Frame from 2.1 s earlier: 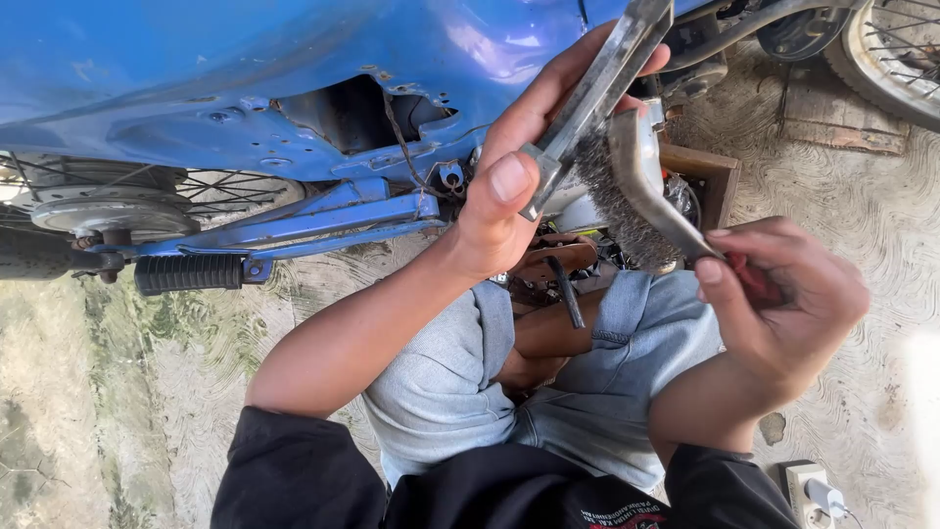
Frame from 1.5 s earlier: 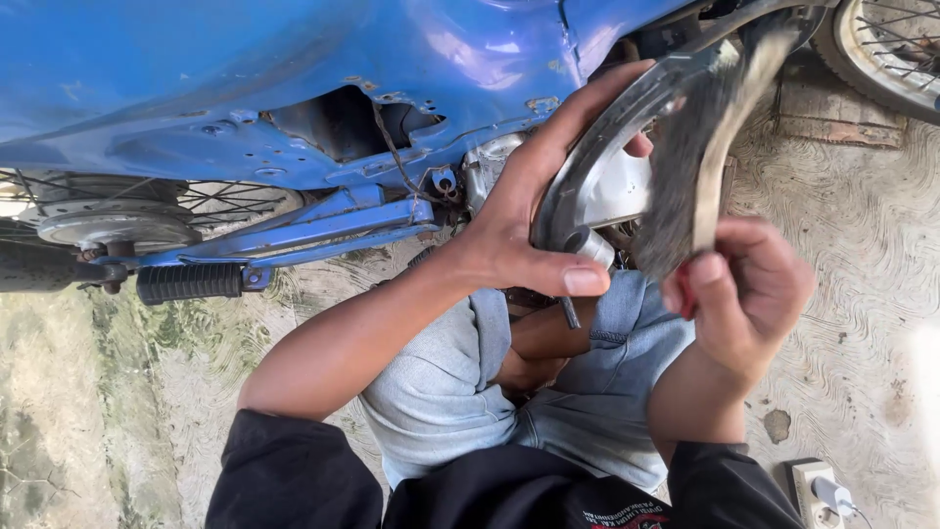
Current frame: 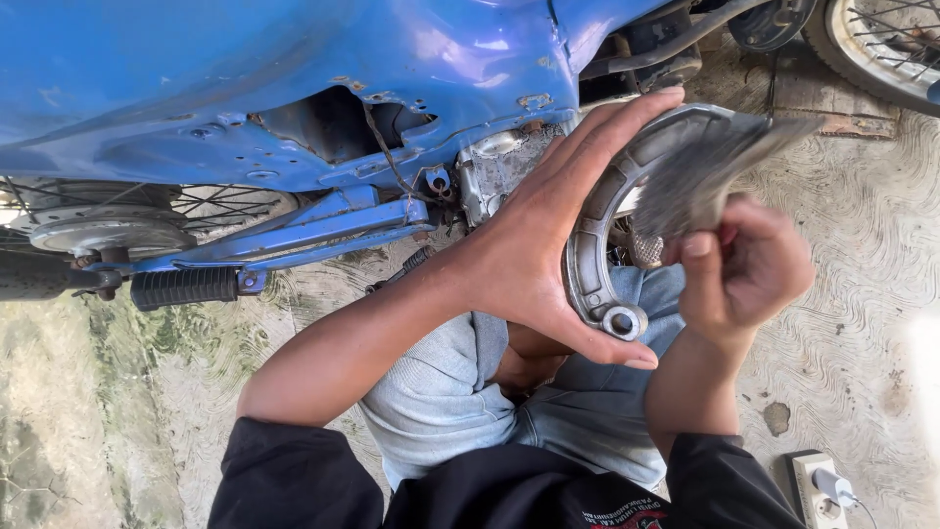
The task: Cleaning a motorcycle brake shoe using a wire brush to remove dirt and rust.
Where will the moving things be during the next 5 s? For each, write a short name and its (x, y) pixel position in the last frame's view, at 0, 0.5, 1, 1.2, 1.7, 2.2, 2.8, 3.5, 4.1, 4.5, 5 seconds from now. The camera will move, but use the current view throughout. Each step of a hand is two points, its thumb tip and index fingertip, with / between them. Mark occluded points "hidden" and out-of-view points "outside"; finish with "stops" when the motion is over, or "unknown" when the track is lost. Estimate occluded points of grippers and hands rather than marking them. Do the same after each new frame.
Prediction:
curved metal brake shoe: (605, 191) (600, 178) (598, 171) (590, 161) (584, 155) (582, 162) (589, 165) (589, 161) (590, 166) (595, 158) (590, 128)
wire brush with red handle: (698, 188) (675, 208) (657, 224) (701, 193) (676, 172) (648, 208) (655, 210) (679, 205) (647, 209) (682, 172) (648, 148)
left hand: (647, 351)/(669, 103) (644, 349)/(652, 91) (646, 344)/(649, 84) (644, 327)/(634, 71) (641, 317)/(623, 63) (643, 325)/(629, 68) (642, 320)/(636, 69) (647, 314)/(633, 63) (644, 318)/(641, 74) (644, 314)/(636, 66) (574, 272)/(618, 53)
right hand: (701, 233)/(707, 217) (684, 233)/(691, 218) (674, 244)/(683, 223) (712, 230)/(721, 207) (691, 210)/(699, 189) (670, 227)/(674, 215) (676, 226)/(681, 211) (694, 226)/(694, 216) (663, 228)/(662, 219) (686, 220)/(682, 196) (649, 209)/(649, 193)

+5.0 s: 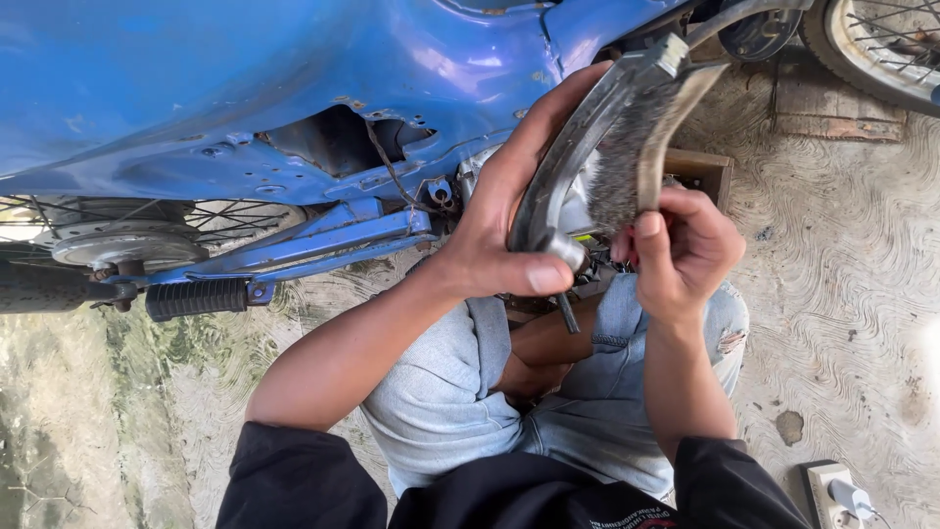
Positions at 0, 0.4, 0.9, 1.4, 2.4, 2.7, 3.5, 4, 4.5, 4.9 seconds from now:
curved metal brake shoe: (582, 140) (586, 136) (581, 131) (586, 140) (586, 141) (589, 144) (602, 169) (605, 153) (565, 125) (565, 121)
wire brush with red handle: (643, 159) (624, 184) (646, 171) (622, 174) (651, 154) (660, 159) (668, 169) (673, 172) (626, 177) (648, 161)
left hand: (566, 276)/(608, 70) (523, 240)/(609, 74) (518, 214)/(600, 75) (537, 247)/(607, 78) (553, 247)/(613, 80) (554, 240)/(613, 83) (578, 293)/(644, 106) (551, 232)/(629, 98) (485, 213)/(591, 55) (479, 214)/(588, 51)
right hand: (645, 218)/(645, 203) (629, 230)/(633, 221) (647, 220)/(650, 212) (629, 215)/(632, 211) (648, 211)/(649, 202) (656, 208)/(657, 199) (665, 212)/(661, 205) (665, 218)/(667, 211) (650, 211)/(653, 204) (668, 205)/(678, 194)

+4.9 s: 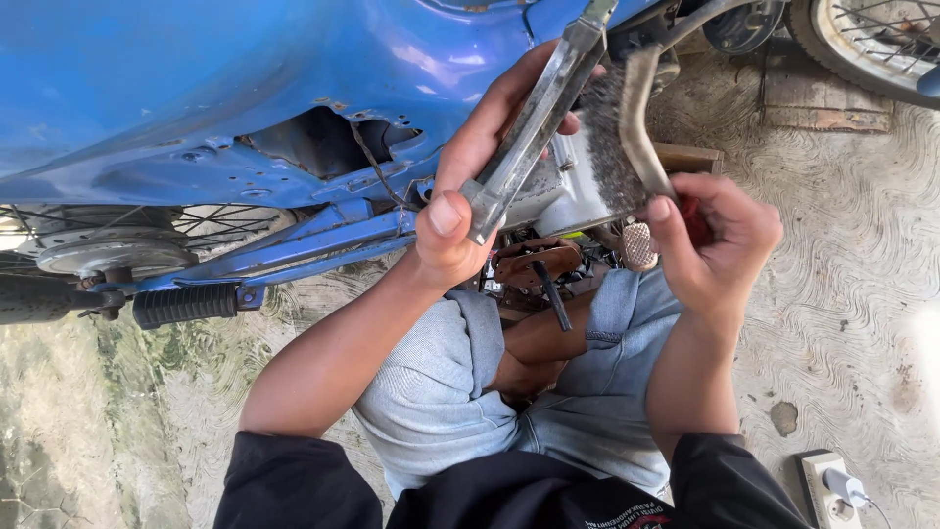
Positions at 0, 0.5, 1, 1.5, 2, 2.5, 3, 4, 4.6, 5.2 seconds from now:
curved metal brake shoe: (539, 118) (542, 114) (538, 107) (534, 107) (549, 113) (569, 137) (566, 130) (571, 117) (576, 134) (571, 126)
wire brush with red handle: (632, 154) (591, 203) (611, 176) (605, 176) (594, 217) (591, 216) (601, 193) (608, 184) (602, 202) (601, 204)
left hand: (453, 214)/(562, 46) (466, 205)/(564, 50) (454, 172)/(559, 46) (461, 185)/(550, 47) (464, 178)/(571, 60) (528, 197)/(597, 92) (534, 192)/(584, 92) (557, 169)/(581, 87) (543, 174)/(593, 125) (545, 161)/(586, 123)
right hand: (653, 198)/(663, 187) (621, 226)/(627, 217) (639, 214)/(647, 200) (630, 207)/(640, 197) (617, 221)/(629, 213) (610, 229)/(628, 203) (622, 206)/(640, 183) (629, 199)/(649, 169) (624, 208)/(641, 179) (622, 208)/(637, 183)

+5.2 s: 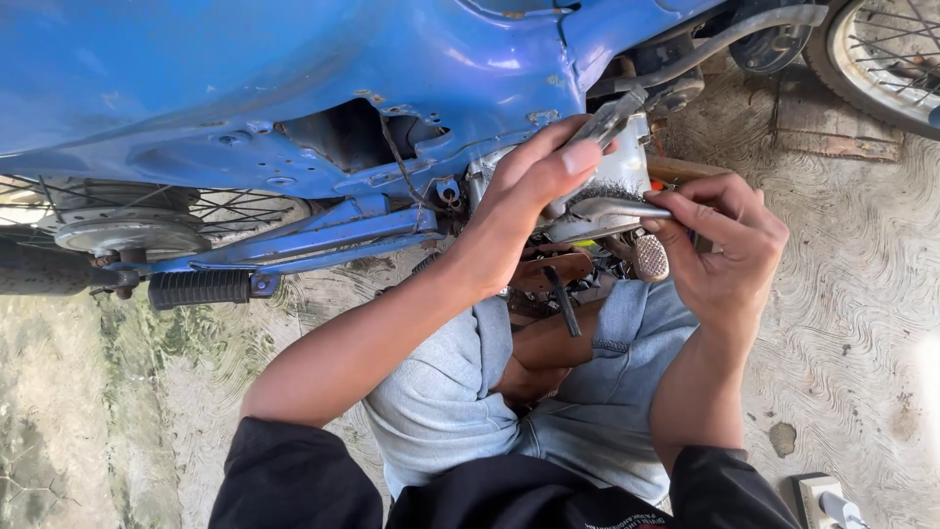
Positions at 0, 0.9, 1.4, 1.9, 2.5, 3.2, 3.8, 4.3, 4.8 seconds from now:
curved metal brake shoe: (602, 126) (582, 115) (569, 107) (571, 106) (577, 115) (577, 110) (572, 108) (587, 128) (577, 119)
wire brush with red handle: (620, 207) (607, 211) (610, 195) (607, 195) (594, 215) (594, 212) (602, 200) (603, 196) (616, 193)
left hand: (577, 159)/(613, 125) (551, 194)/(598, 67) (547, 185)/(586, 62) (542, 172)/(589, 65) (535, 172)/(592, 74) (534, 168)/(593, 67) (552, 154)/(582, 82) (554, 145)/(611, 137) (545, 157)/(593, 96)
right hand: (640, 212)/(658, 189) (634, 252)/(629, 235) (637, 225)/(637, 209) (638, 223)/(639, 207) (620, 251)/(631, 230) (620, 244)/(628, 229) (626, 211)/(635, 197) (621, 202)/(633, 182) (622, 209)/(633, 181)

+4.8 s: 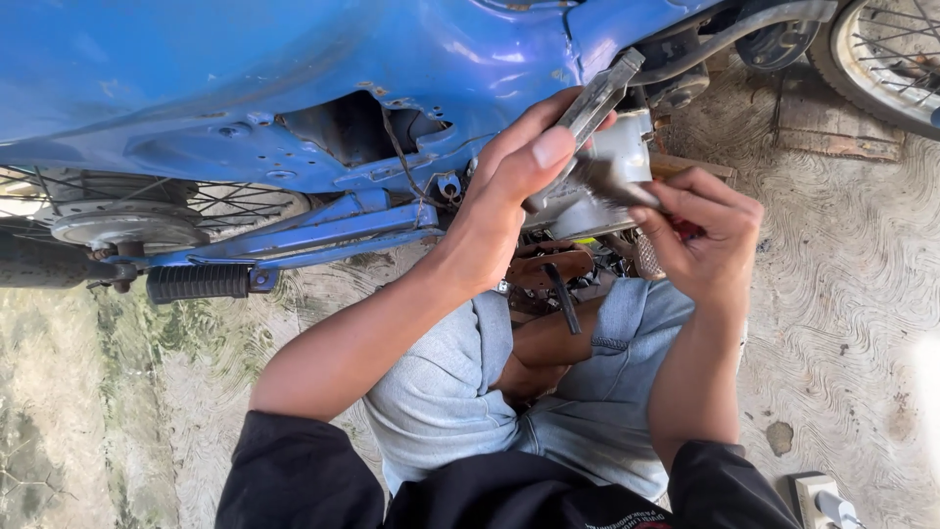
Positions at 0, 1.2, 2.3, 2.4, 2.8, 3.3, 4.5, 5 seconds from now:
curved metal brake shoe: (587, 115) (553, 128) (537, 123) (539, 121) (540, 117) (538, 114) (531, 108) (530, 103)
wire brush with red handle: (623, 191) (605, 174) (576, 192) (595, 171) (585, 189) (591, 178) (578, 188) (568, 198)
left hand: (555, 153)/(603, 92) (414, 96)/(583, 58) (392, 95)/(579, 59) (394, 89)/(567, 52) (393, 93)/(571, 51) (415, 110)/(561, 40) (418, 112)/(548, 36) (437, 108)/(543, 36)
right hand: (628, 207)/(640, 180) (622, 216)/(626, 242) (594, 231)/(596, 258) (613, 215)/(607, 237) (602, 232)/(607, 260) (611, 220)/(620, 242) (593, 226)/(601, 237) (581, 235)/(593, 245)

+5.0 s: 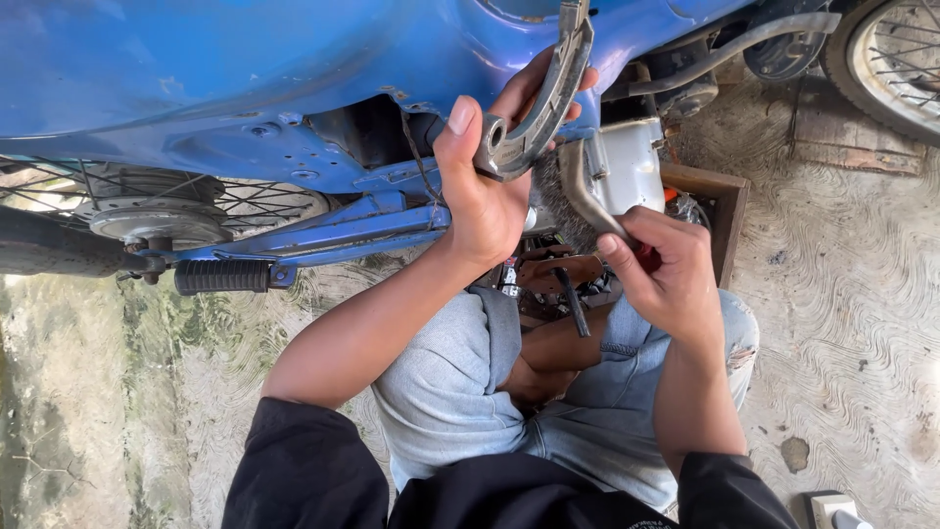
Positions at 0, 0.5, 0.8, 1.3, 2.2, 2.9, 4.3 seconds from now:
wire brush with red handle: (583, 204) (587, 200) (589, 198) (602, 203) (567, 195) (566, 197) (570, 217)
left hand: (461, 113)/(563, 48) (465, 105)/(516, 137) (476, 112)/(558, 65) (485, 109)/(563, 84) (489, 117)/(558, 71) (491, 132)/(566, 78) (536, 160)/(559, 68)
right hand: (595, 241)/(607, 251) (600, 230)/(606, 223) (604, 226)/(614, 205) (608, 223)/(618, 189) (592, 237)/(575, 215) (585, 230)/(573, 212) (585, 259)/(571, 227)

